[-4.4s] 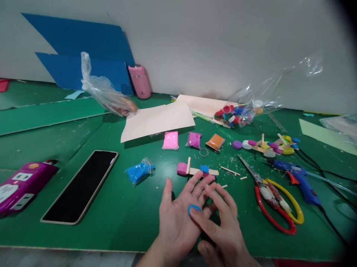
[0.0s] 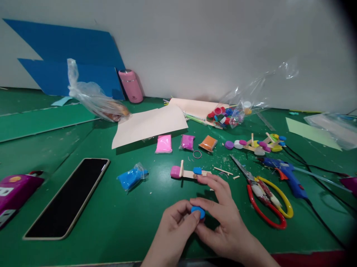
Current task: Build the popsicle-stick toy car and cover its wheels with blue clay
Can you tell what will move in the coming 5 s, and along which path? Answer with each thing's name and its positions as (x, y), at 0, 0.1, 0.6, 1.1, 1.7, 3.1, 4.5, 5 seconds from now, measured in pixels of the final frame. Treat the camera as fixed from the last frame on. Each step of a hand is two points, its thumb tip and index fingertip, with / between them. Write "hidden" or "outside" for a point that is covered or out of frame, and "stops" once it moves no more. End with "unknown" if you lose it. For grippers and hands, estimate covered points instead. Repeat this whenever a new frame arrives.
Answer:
blue clay disc: (199, 212) (199, 212) (198, 214) (196, 215) (197, 212) (189, 200) (195, 206) (198, 210)
left hand: (203, 211)/(203, 217) (203, 211)/(203, 217) (204, 212)/(202, 221) (200, 213)/(200, 217) (202, 208)/(200, 217) (193, 198)/(194, 203) (202, 208)/(203, 204) (205, 208)/(207, 213)
right hand: (202, 215)/(191, 204) (201, 215)/(190, 205) (200, 214)/(190, 206) (196, 217)/(188, 204) (200, 218)/(194, 206) (198, 222)/(196, 190) (206, 225)/(197, 199) (209, 219)/(198, 201)

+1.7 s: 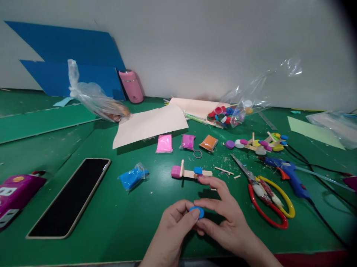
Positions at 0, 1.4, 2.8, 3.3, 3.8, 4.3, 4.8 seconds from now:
blue clay disc: (197, 212) (189, 200) (195, 206) (199, 210) (201, 211) (197, 205) (201, 208)
left hand: (202, 208)/(200, 217) (193, 198)/(194, 203) (203, 208)/(203, 203) (206, 208)/(208, 213) (197, 200)/(206, 213) (202, 206)/(203, 215) (204, 207)/(205, 217)
right hand: (201, 218)/(195, 206) (198, 222)/(196, 190) (206, 225)/(197, 199) (210, 219)/(198, 201) (202, 218)/(200, 206) (201, 219)/(200, 197) (201, 212)/(196, 200)

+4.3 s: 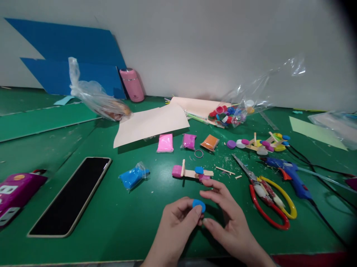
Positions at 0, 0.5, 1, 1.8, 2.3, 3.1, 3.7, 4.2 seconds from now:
blue clay disc: (199, 205) (203, 208) (200, 206) (203, 215) (203, 211) (201, 212) (172, 171) (178, 193)
left hand: (204, 206)/(205, 215) (205, 207)/(207, 218) (205, 209)/(208, 211) (209, 218)/(209, 227) (211, 214)/(212, 228) (202, 208)/(202, 214) (171, 169)/(173, 166) (177, 190)/(182, 187)
right hand: (203, 219)/(201, 196) (202, 212)/(197, 200) (203, 213)/(198, 198) (212, 218)/(199, 209) (210, 209)/(199, 205) (203, 219)/(196, 196) (208, 176)/(199, 159) (206, 162)/(191, 152)

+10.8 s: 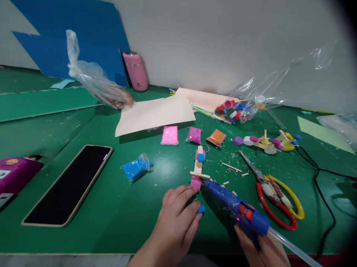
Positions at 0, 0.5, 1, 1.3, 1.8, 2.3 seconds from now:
blue hot glue gun: (241, 211) (241, 211) (240, 217) (236, 216) (240, 223) (234, 217)
right hand: (238, 224)/(231, 205) (239, 223)/(229, 205) (241, 224)/(232, 209) (243, 228)/(234, 206) (253, 234)/(240, 212) (245, 232)/(234, 207)

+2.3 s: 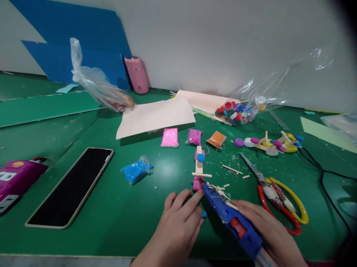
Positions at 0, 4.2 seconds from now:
blue hot glue gun: (234, 220) (245, 209)
right hand: (246, 237)/(234, 210) (250, 225)/(239, 205)

